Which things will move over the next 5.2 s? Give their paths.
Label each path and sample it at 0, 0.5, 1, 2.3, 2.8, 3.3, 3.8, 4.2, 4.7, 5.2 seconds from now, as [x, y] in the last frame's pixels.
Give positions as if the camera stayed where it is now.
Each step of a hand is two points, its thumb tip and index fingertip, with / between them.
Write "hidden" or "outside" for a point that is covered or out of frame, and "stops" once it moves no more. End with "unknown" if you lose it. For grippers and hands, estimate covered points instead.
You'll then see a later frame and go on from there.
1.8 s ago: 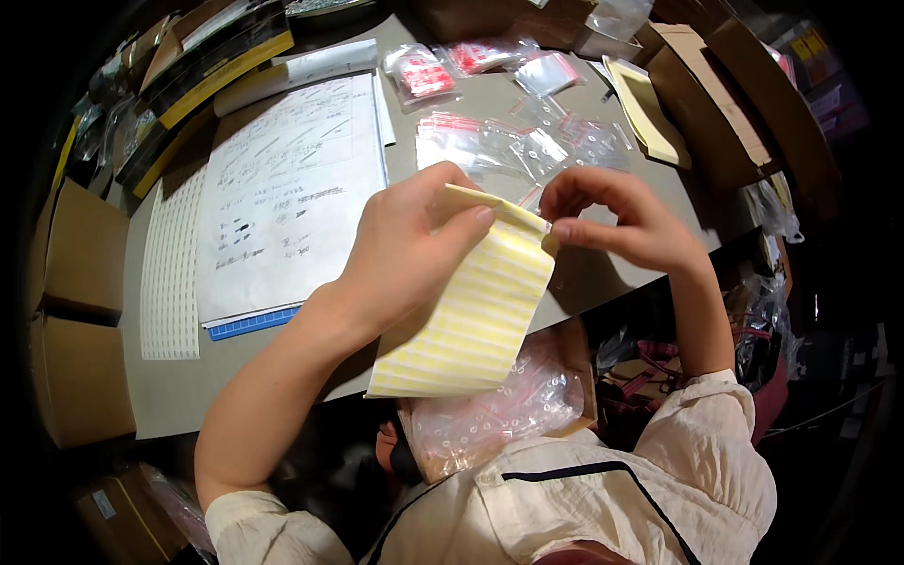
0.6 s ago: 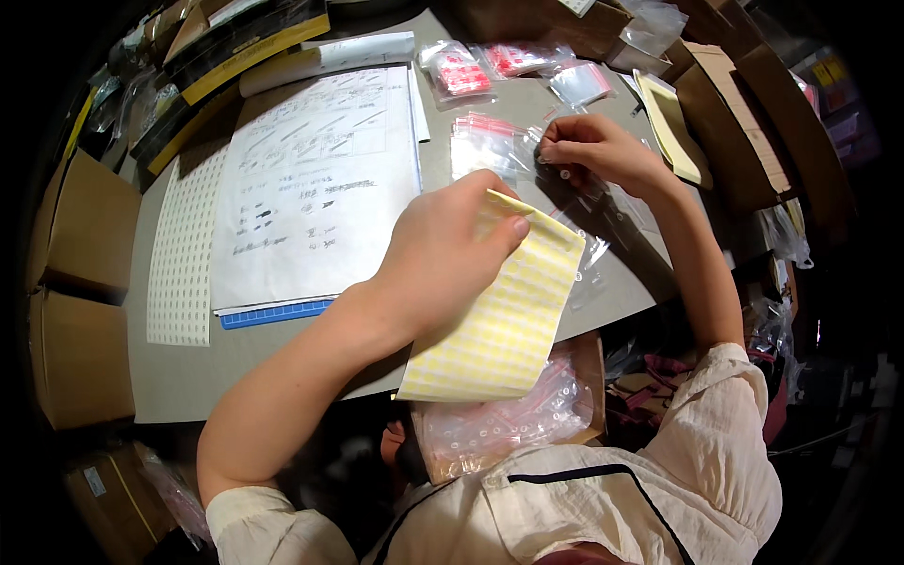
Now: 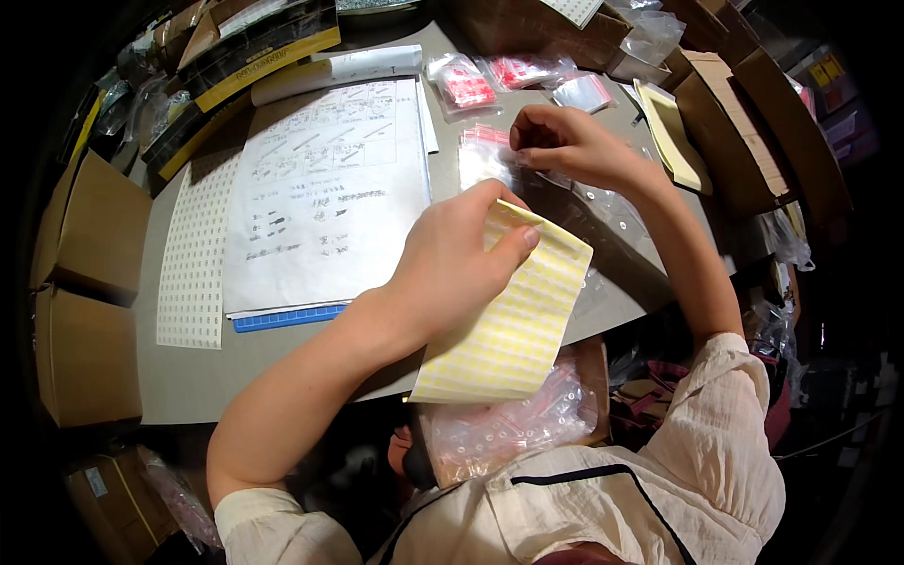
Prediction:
yellow sheet of number stickers: [506, 311] [508, 312] [499, 315] [486, 311] [499, 329] [493, 335] [487, 322] [506, 320] [518, 332] [510, 317]
small clear zip bag: [520, 158] [565, 154] [562, 150] [562, 150] hidden hidden hidden hidden hidden hidden
small clear zip bag: hidden hidden hidden [500, 156] [516, 165] [523, 168] [542, 170] [561, 167] [561, 167] hidden
left hand: [527, 235]/[510, 219] [516, 247]/[521, 213] [547, 254]/[542, 218] [508, 198]/[506, 216] [534, 245]/[523, 250] [508, 242]/[501, 235] [506, 230]/[502, 198] [519, 232]/[513, 224] [518, 235]/[495, 243] [501, 216]/[491, 217]
right hand: [519, 156]/[522, 146] [569, 170]/[575, 158] [574, 256]/[577, 222] [555, 237]/[542, 216] [528, 167]/[547, 164] [539, 169]/[536, 156] [557, 189]/[563, 167] [559, 254]/[546, 222] [556, 248]/[547, 230] [539, 159]/[550, 150]

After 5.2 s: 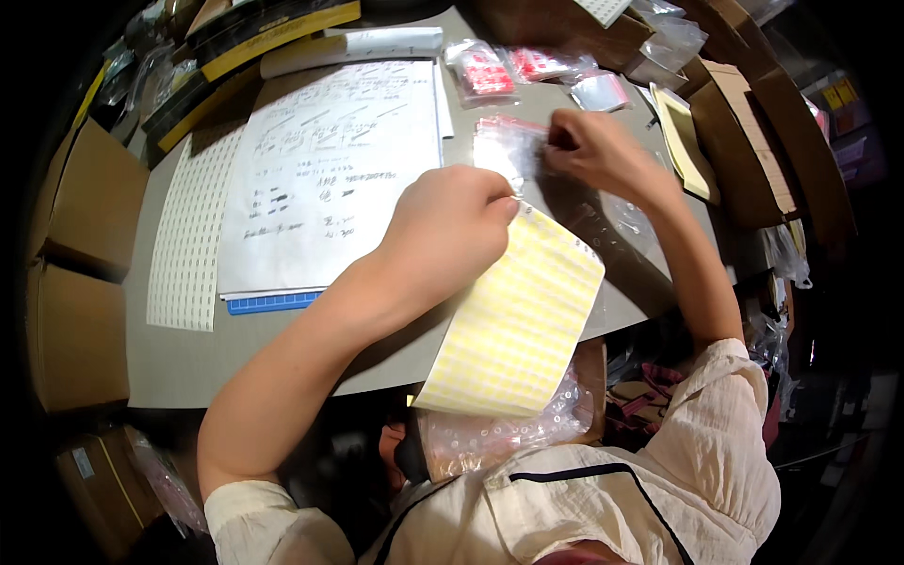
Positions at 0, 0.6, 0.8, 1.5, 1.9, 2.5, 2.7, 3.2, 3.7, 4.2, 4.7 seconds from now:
yellow sheet of number stickers: [514, 314] [515, 317] [515, 316] [511, 336] [516, 328] [514, 324] [502, 333] [505, 317] [519, 298] [487, 318] [491, 303]
small clear zip bag: [534, 153] [551, 155] [577, 156] [588, 158] hidden hidden hidden hidden hidden hidden hidden
small clear zip bag: hidden hidden hidden [522, 154] [521, 148] [565, 162] [565, 162] hidden hidden hidden hidden
small clear zip bag: hidden hidden hidden hidden hidden [525, 152] [525, 152] [545, 156] [563, 159] stops
left hand: [511, 209]/[500, 210] [515, 211]/[499, 211] [516, 211]/[496, 214] [513, 219]/[503, 233] [518, 220]/[506, 231] [516, 215]/[501, 224] [515, 215]/[500, 221] [512, 207]/[499, 210] [505, 185]/[500, 167] [524, 229]/[521, 216] [502, 212]/[490, 219]
right hand: [550, 154]/[562, 146] [554, 143]/[568, 127] [568, 158]/[585, 142] [547, 255]/[548, 232] [530, 144]/[534, 147] [552, 243]/[559, 222] [556, 229]/[562, 209] [561, 152]/[585, 153] [582, 247]/[582, 219] [559, 241]/[562, 225] [558, 244]/[543, 220]

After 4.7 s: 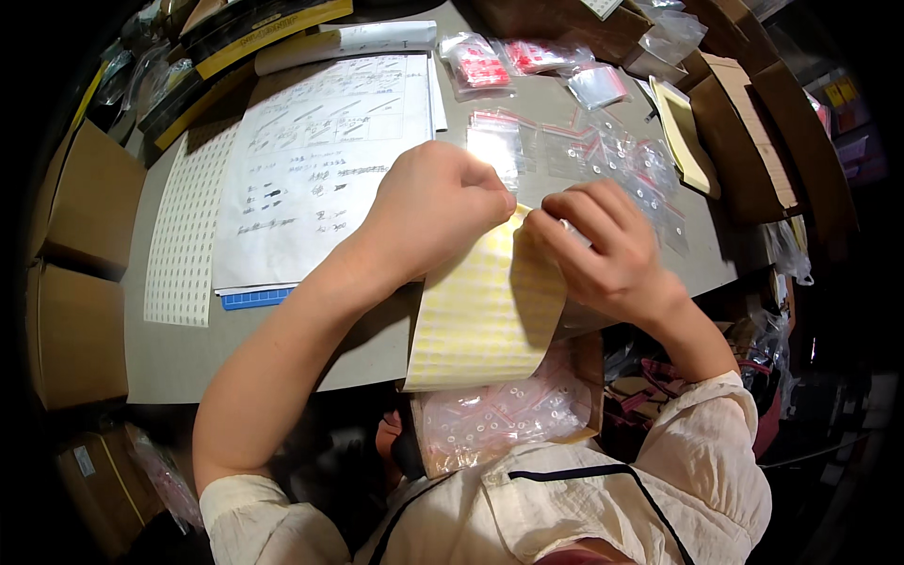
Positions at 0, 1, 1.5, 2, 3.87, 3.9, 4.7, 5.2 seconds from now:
yellow sheet of number stickers: [487, 297] [481, 309] [479, 312] [477, 306] [486, 324] [478, 323] [481, 375] [489, 374]
small clear zip bag: [516, 145] [548, 160] hidden hidden hidden hidden hidden hidden
small clear zip bag: hidden [497, 143] [497, 142] [558, 182] [548, 184] [548, 184] hidden hidden
left hand: [499, 205]/[487, 212] [506, 213]/[497, 207] [496, 212]/[490, 205] [492, 206]/[490, 198] [492, 225]/[486, 218] [496, 230]/[490, 222] [505, 315]/[503, 304] [503, 296]/[508, 281]
right hand: [555, 237]/[540, 213] [558, 145]/[564, 141] [507, 136]/[516, 119] [579, 181]/[601, 164] [573, 249]/[570, 231] [575, 229]/[574, 213] [557, 211]/[578, 194] [565, 191]/[559, 173]

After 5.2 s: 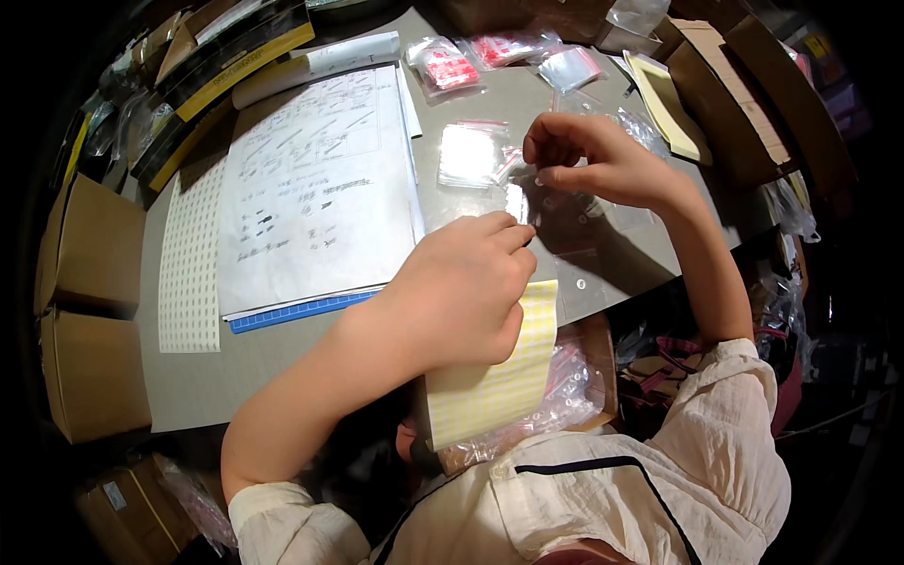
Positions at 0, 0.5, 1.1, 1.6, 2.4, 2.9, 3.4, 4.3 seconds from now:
yellow sheet of number stickers: [492, 367] [486, 377] [490, 419] [496, 446] [554, 394] [529, 387] [508, 346] [489, 342]
bunch of small clear zip bags: [528, 209] [535, 216] [559, 265] [556, 310] [575, 315] hidden hidden hidden
left hand: [497, 289]/[501, 274] [493, 304]/[491, 295] [468, 361]/[464, 355] [485, 397]/[479, 390] [525, 424]/[517, 359] [506, 385]/[511, 355] [488, 328]/[499, 310] [481, 292]/[481, 282]
right hand: [548, 178]/[540, 160] [539, 181]/[560, 154] [607, 261]/[606, 237] [614, 331]/[594, 311] [612, 372]/[603, 348] [558, 356]/[576, 336] [560, 307]/[556, 294] [542, 263]/[532, 238]

